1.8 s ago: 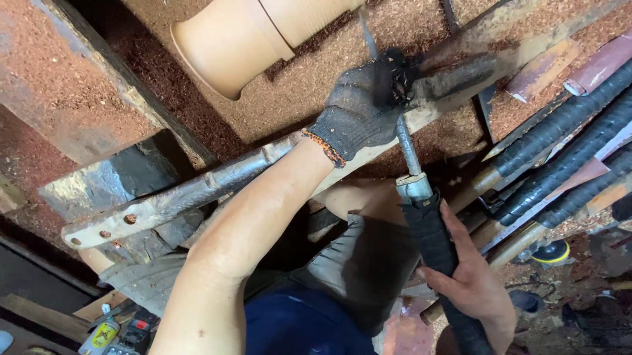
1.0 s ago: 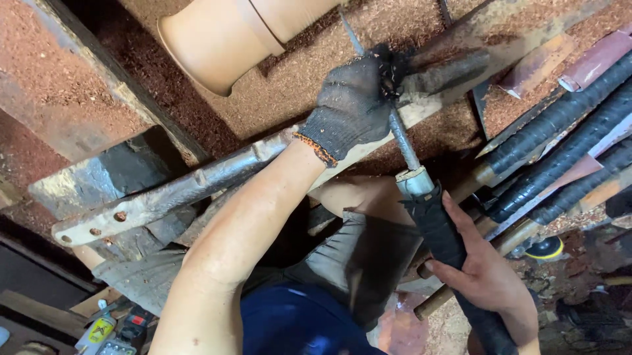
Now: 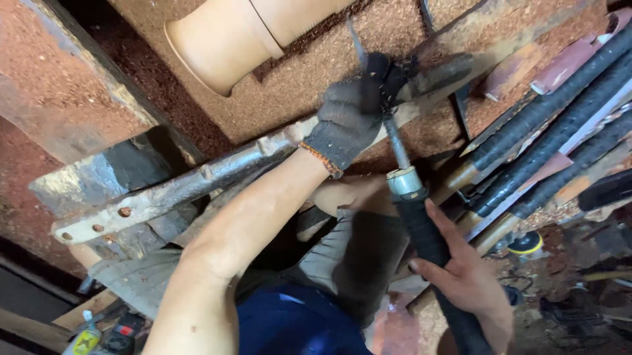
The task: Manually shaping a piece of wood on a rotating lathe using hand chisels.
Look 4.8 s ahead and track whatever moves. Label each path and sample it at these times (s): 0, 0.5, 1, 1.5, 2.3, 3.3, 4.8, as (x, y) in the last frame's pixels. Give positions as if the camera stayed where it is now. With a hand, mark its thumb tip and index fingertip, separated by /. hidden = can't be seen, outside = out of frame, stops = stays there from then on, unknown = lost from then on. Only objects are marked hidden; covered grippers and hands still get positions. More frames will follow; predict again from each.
long chisel with thick black-wrapped handle and pale metal collar: (423, 227) (426, 214) (442, 212) (431, 219) (410, 231) (452, 223) (426, 235)
left hand: (409, 101)/(391, 72) (411, 82)/(396, 53) (404, 77)/(398, 58) (402, 77)/(401, 55) (410, 88)/(409, 64) (401, 78)/(403, 60) (412, 78)/(426, 52)
right hand: (419, 263)/(434, 203) (454, 258)/(465, 193) (484, 253)/(486, 183) (456, 254)/(470, 189) (416, 261)/(436, 201) (485, 247)/(488, 179) (422, 245)/(442, 191)

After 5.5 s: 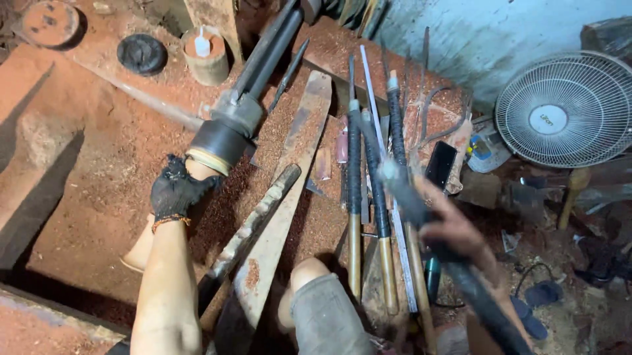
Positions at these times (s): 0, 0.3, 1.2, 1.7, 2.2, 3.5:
long chisel with thick black-wrapped handle and pale metal collar: (425, 219) (437, 162) (399, 155) (397, 145) stops
turned cylindrical wooden workpiece: (173, 209) (167, 207) (181, 193) (184, 190) (186, 189) (175, 175)
left hand: (218, 182)/(164, 152) (214, 183)/(166, 157) (204, 200)/(168, 172) (167, 267)/(124, 250) (182, 228)/(147, 207) (192, 184)/(151, 160)
right hand: (419, 241)/(417, 189) (440, 181)/(428, 143) (401, 193)/(414, 164) (363, 251)/(359, 215) (213, 300)/(214, 293) (221, 283)/(218, 279)

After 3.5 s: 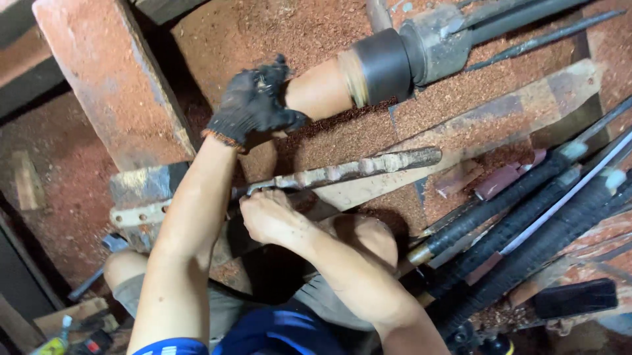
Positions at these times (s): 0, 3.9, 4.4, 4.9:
turned cylindrical wooden workpiece: (291, 101) (266, 105) (268, 108) (256, 107)
left hand: (299, 118)/(284, 62) (233, 142)/(230, 90) (238, 148)/(236, 99) (244, 151)/(246, 107)

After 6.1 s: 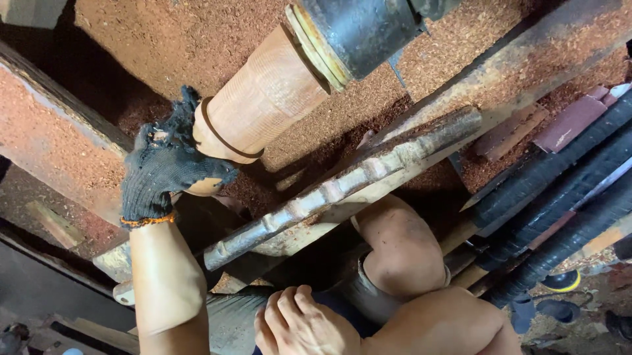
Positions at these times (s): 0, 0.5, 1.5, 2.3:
turned cylindrical wooden workpiece: (249, 108) (235, 108) (240, 100) (250, 111)
left hand: (227, 163)/(211, 119) (218, 152)/(204, 118) (240, 150)/(200, 112) (241, 143)/(209, 107)

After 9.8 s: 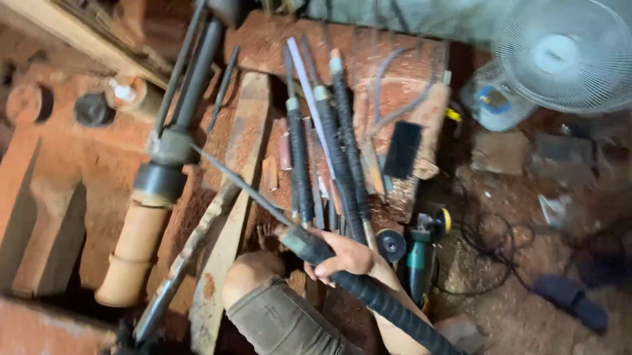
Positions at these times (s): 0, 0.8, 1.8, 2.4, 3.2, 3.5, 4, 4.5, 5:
narrow chisel with black-wrapped wooden handle: (341, 276) (369, 216) (346, 219) (289, 218) (283, 216) (284, 218) (286, 220) (286, 221) (281, 224)
right hand: (320, 273)/(296, 236) (382, 231)/(363, 197) (367, 229)/(337, 199) (345, 219)/(317, 195) (345, 210)/(305, 195) (344, 214)/(307, 196) (346, 217)/(311, 196) (351, 216)/(314, 196) (337, 222)/(300, 204)

